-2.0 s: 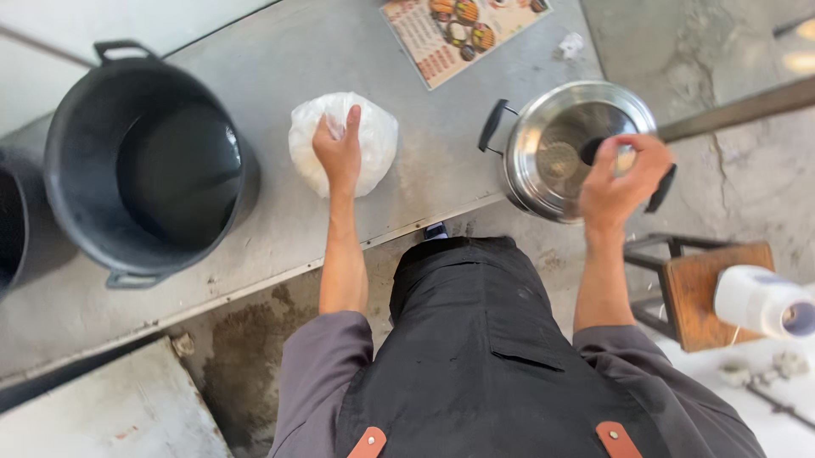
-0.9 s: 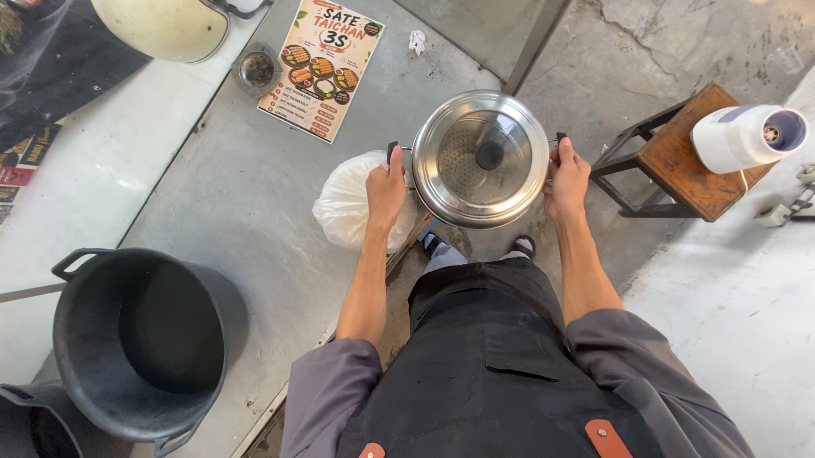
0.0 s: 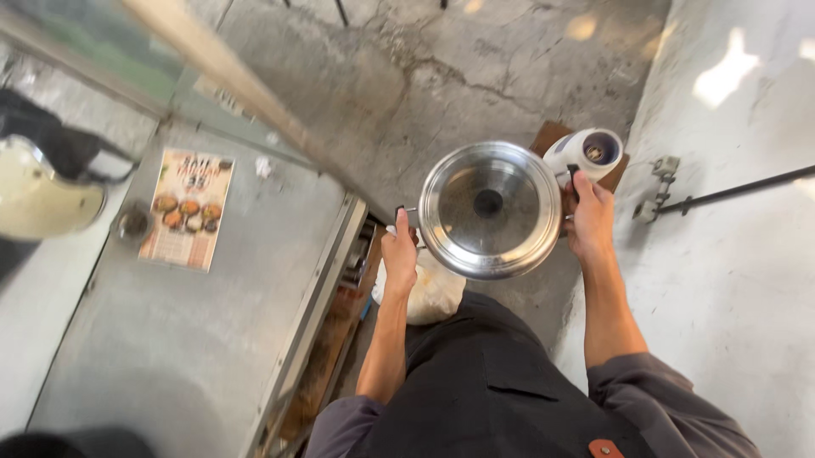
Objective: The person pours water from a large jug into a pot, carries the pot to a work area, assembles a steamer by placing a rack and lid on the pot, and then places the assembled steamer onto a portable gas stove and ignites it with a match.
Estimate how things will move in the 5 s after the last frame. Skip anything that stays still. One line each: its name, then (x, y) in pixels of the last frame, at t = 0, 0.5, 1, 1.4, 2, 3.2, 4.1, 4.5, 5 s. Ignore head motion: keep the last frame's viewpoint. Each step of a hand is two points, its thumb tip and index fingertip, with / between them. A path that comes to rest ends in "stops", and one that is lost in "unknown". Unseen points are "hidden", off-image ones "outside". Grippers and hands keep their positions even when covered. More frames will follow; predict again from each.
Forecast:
steel steamer pot with black handles: (489, 212) (482, 70) outside outside outside outside outside outside outside
steel and glass lid with black knob: (489, 206) (487, 68) outside outside outside outside outside outside outside
filled white plastic bag: (427, 288) (385, 115) (367, 59) (291, 1) outside outside outside outside outside
left hand: (399, 212)/(408, 238) (395, 64)/(397, 95) (339, 3)/(349, 22) outside outside outside outside outside outside
right hand: (579, 171)/(568, 189) (576, 49)/(561, 67) outside outside outside outside outside outside outside

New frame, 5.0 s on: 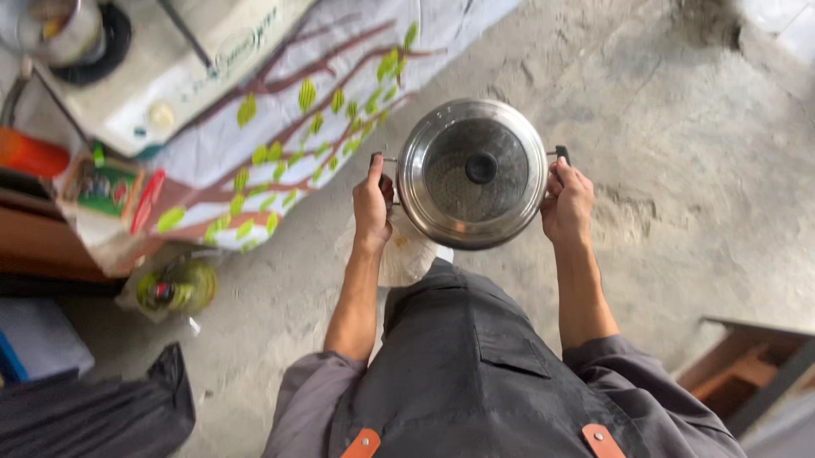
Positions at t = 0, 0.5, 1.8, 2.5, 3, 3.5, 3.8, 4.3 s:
steel steamer pot with black handles: (471, 177) outside outside outside outside outside outside outside
steel and glass lid with black knob: (475, 170) outside outside outside outside outside outside outside
filled white plastic bag: (405, 252) (409, 89) outside outside (371, 19) hidden hidden hidden
left hand: (377, 162)/(376, 195) outside outside outside outside outside outside outside
right hand: (564, 160)/(554, 170) outside outside outside outside outside outside outside

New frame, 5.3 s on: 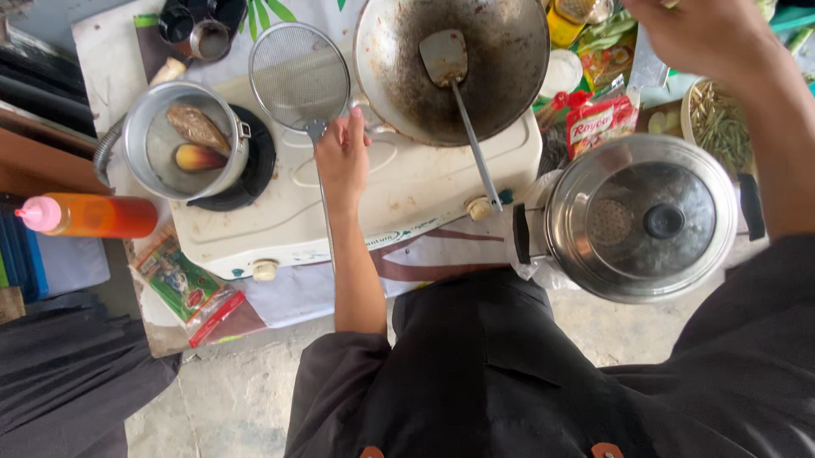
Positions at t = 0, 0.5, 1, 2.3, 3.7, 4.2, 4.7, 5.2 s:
worn metal wok: (452, 61) (450, 35) outside outside outside outside stops
metal spatula: (457, 95) (453, 84) outside outside outside outside stops
left hand: (358, 109)/(364, 134) (351, 72)/(346, 97) outside (329, 45)/(301, 38) outside unknown
right hand: (671, 15)/(671, 25) outside outside outside outside unknown

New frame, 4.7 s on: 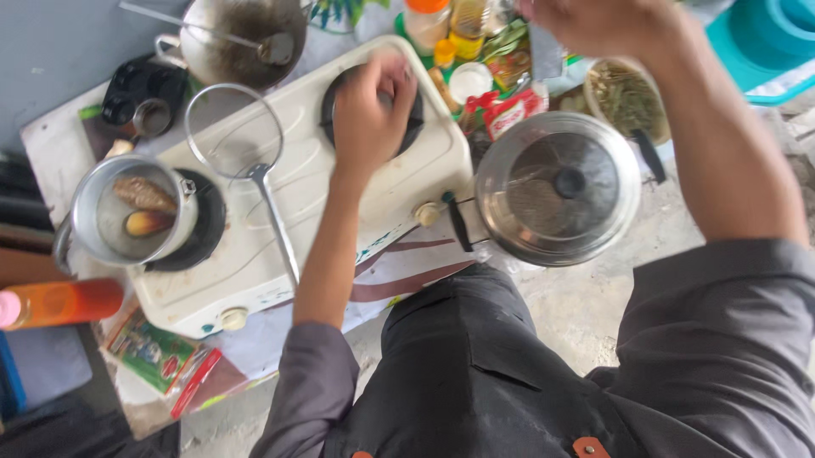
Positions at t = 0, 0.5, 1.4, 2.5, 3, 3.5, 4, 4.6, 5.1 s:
steel steamer pot with black handles: (551, 193) (545, 189) (465, 109) (371, 71) (389, 82) stops
steel and glass lid with black knob: (560, 186) (559, 181) (481, 89) (352, 31) (347, 37) (331, 31) (327, 31) (296, 84) (267, 239)
wire mesh strainer with long handle: (234, 131) (234, 131) (234, 131) (234, 131) (234, 131) (240, 128) (218, 57) (242, 50) (262, 54)
left hand: (412, 77)/(401, 69) (462, 191)/(456, 201) (359, 115)/(372, 131) (267, 69)/(269, 83) (284, 224)/(260, 225) (314, 261)/(311, 277) (278, 183)/(280, 200) (250, 130)/(247, 143) (250, 282)/(243, 278)

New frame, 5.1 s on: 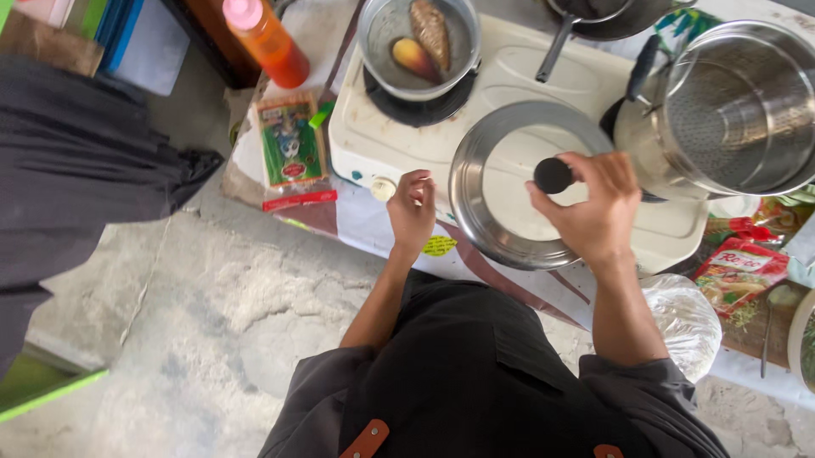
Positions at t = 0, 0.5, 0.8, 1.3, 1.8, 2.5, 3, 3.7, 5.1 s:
steel and glass lid with black knob: (535, 184) (511, 159) (481, 170) stops
green lighter: (320, 118) (320, 118) (320, 118) (320, 118) (316, 151) (310, 203) (362, 214) (364, 228) (522, 282)
left hand: (435, 182)/(431, 173) (402, 205)/(397, 200) (358, 215)/(357, 212) (308, 228)/(304, 225) (294, 223)/(290, 218) (305, 198)/(288, 197) (311, 197)/(303, 195) (301, 199)/(298, 202) (387, 257)/(389, 263)
right hand: (537, 181)/(563, 162) (513, 157)/(532, 144) (479, 153)/(498, 132) (320, 140)/(315, 126) (324, 120)/(325, 118) (315, 200)/(311, 198) (359, 224)/(359, 212) (364, 234)/(362, 221) (435, 263)/(447, 248)

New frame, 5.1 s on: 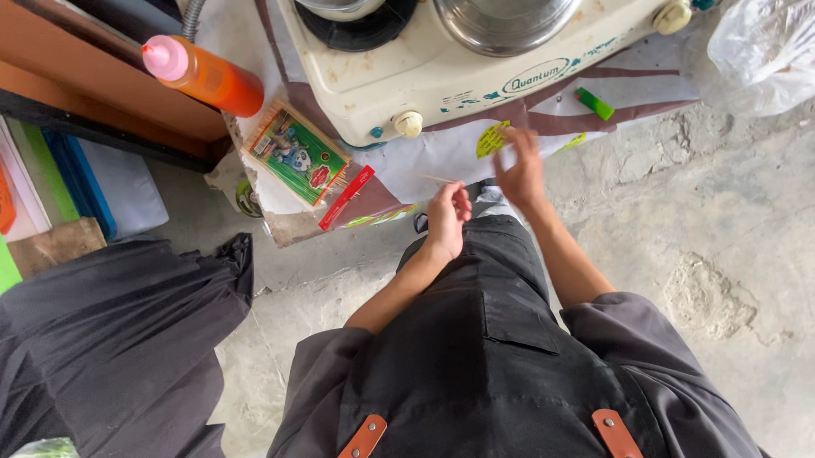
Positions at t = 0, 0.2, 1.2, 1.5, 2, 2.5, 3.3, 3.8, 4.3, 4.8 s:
thin bamboo skewer: (437, 179) (464, 189) (395, 70) (390, 60) stops
left hand: (453, 184)/(458, 187) (460, 197)/(466, 207) (416, 123)/(412, 110) (407, 129)/(404, 116) (409, 132)/(406, 119) stops
right hand: (501, 151)/(502, 127) (450, 178)/(440, 155) (416, 107)/(424, 110) (409, 97)/(418, 101) (409, 92)/(417, 94) stops

